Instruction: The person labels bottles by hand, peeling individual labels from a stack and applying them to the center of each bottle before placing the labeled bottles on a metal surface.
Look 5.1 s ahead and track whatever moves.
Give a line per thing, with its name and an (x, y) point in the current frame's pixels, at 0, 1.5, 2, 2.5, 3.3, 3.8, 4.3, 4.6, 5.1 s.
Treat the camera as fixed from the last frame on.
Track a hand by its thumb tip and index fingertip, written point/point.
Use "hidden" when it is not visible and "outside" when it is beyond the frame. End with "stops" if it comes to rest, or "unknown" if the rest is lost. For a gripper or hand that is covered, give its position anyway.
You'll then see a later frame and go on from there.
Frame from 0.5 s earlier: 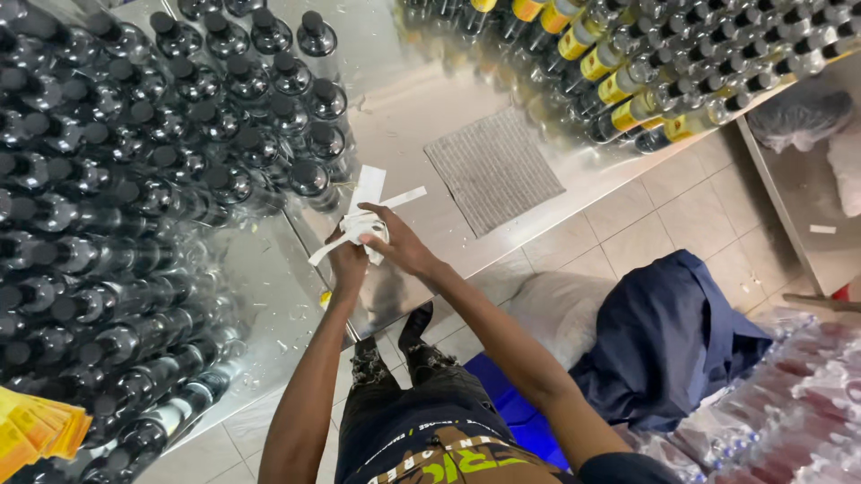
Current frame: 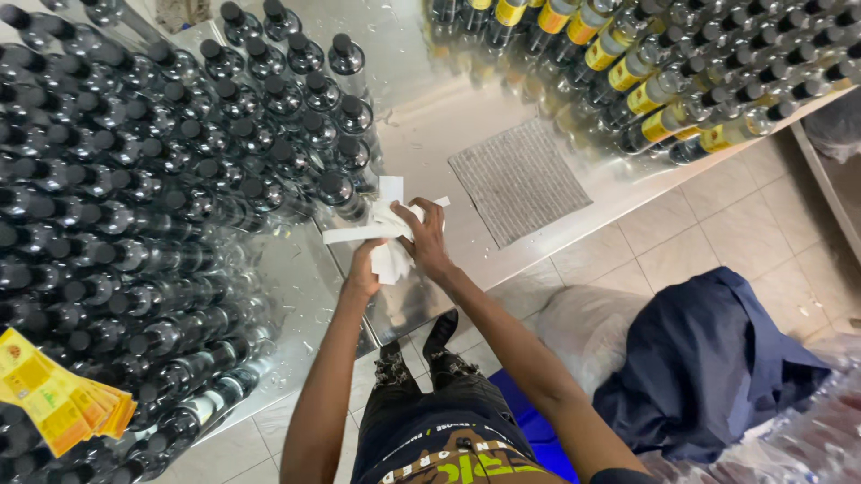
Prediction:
large wad of white label backing papers: (386, 231) (323, 317) (319, 314) (309, 331) (319, 322) (315, 331) (299, 341) (282, 348) (279, 351)
small bunch of white backing strips: hidden (394, 259) (387, 244) (374, 237) (414, 254) (414, 259) (398, 276) (366, 314) (320, 284)
left hand: (401, 234)/(399, 216) (299, 307)/(311, 294) (297, 301)/(310, 288) (286, 319)/(300, 307) (298, 310)/(310, 299) (296, 320)/(304, 307) (276, 331)/(284, 316) (253, 342)/(267, 324) (255, 345)/(270, 328)
right hand: (385, 237)/(386, 202) (397, 258)/(387, 238) (393, 239)/(392, 229) (376, 212)/(365, 209) (428, 263)/(420, 244) (430, 266)/(422, 253) (412, 271)/(401, 265) (350, 324)/(344, 325) (329, 278)/(320, 270)

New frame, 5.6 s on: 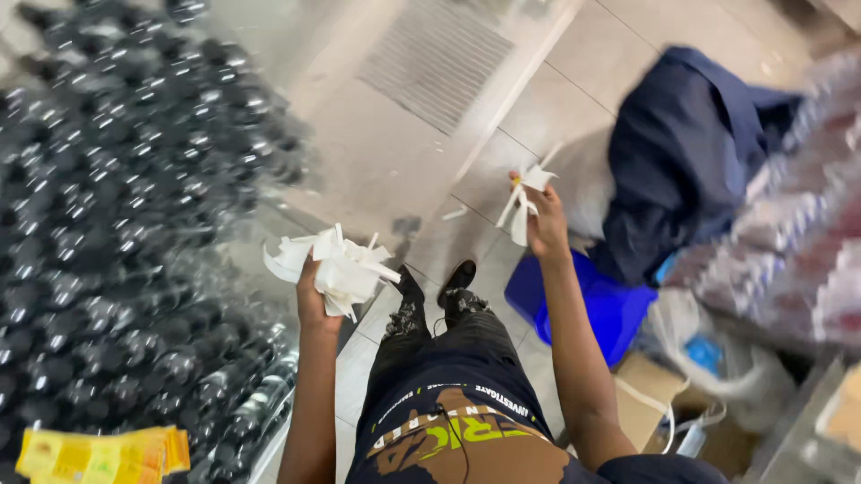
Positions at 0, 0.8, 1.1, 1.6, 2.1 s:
large wad of white label backing papers: (336, 269) (560, 351) (597, 380) (634, 370) (642, 383)
small bunch of white backing strips: (526, 195) outside outside outside (717, 456)
left hand: (318, 259)/(324, 243) (567, 334)/(575, 320) (605, 368)/(608, 358) (648, 353)/(642, 349) (662, 364)/(654, 370)
right hand: (516, 189)/(521, 184) outside outside outside (711, 448)/(714, 452)

